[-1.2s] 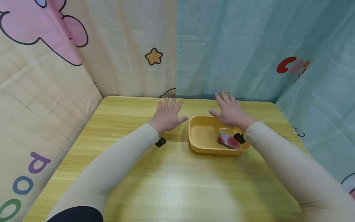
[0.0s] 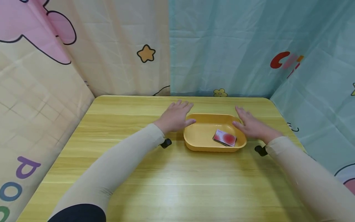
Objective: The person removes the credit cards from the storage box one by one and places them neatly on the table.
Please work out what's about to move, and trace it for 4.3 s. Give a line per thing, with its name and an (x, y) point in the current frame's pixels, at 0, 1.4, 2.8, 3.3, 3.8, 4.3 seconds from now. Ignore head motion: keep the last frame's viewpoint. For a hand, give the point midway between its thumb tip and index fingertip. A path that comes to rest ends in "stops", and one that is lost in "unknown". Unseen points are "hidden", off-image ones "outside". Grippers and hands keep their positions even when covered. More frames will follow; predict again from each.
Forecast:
left hand: (194, 112) (220, 130) (217, 136) (218, 135) stops
right hand: (233, 114) (233, 122) stops

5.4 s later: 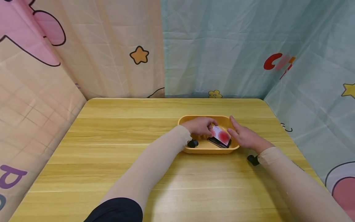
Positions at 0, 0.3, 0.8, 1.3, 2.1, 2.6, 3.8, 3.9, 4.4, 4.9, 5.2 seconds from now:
pink and white card: (221, 135) (219, 130) (203, 114) (180, 111) (161, 118) (161, 123) stops
left hand: (215, 132) (213, 127) (196, 112) (173, 109) (154, 118) (154, 122) (156, 125) (156, 125) (155, 124) (156, 124) (163, 116)

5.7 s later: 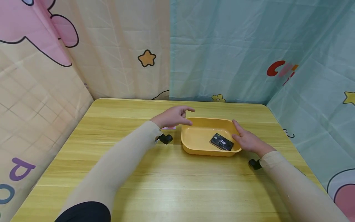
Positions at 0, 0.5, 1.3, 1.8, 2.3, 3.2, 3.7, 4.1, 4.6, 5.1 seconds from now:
left hand: (193, 118) (210, 122) (215, 136) stops

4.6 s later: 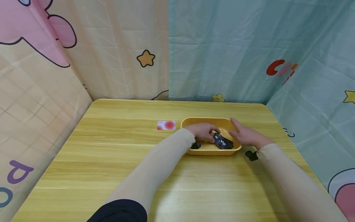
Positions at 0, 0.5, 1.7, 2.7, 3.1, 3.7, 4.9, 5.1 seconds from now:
black VIP card: (222, 141) (223, 141) (210, 123) (154, 117) (144, 123) stops
left hand: (216, 138) (216, 138) (202, 120) (146, 117) (136, 122) (138, 125) stops

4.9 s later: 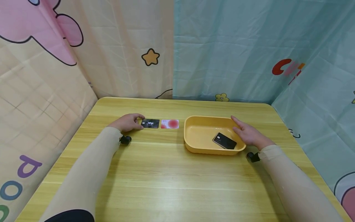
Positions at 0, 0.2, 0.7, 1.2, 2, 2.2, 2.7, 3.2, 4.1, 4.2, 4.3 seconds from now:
left hand: (142, 124) (142, 124) (142, 124) (142, 124) (144, 116) (151, 113) (174, 113) (197, 117) (219, 127) (219, 128) (220, 130)

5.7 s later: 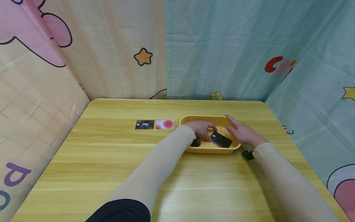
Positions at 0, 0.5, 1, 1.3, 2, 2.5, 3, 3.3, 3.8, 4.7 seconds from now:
plain black chip card: (221, 139) (221, 139) (222, 138) (222, 138) (222, 138) (222, 138) (221, 137) (218, 132) (209, 120) (158, 110)
left hand: (214, 137) (214, 137) (214, 135) (214, 134) (214, 134) (215, 133) (214, 131) (211, 127) (201, 115) (148, 108)

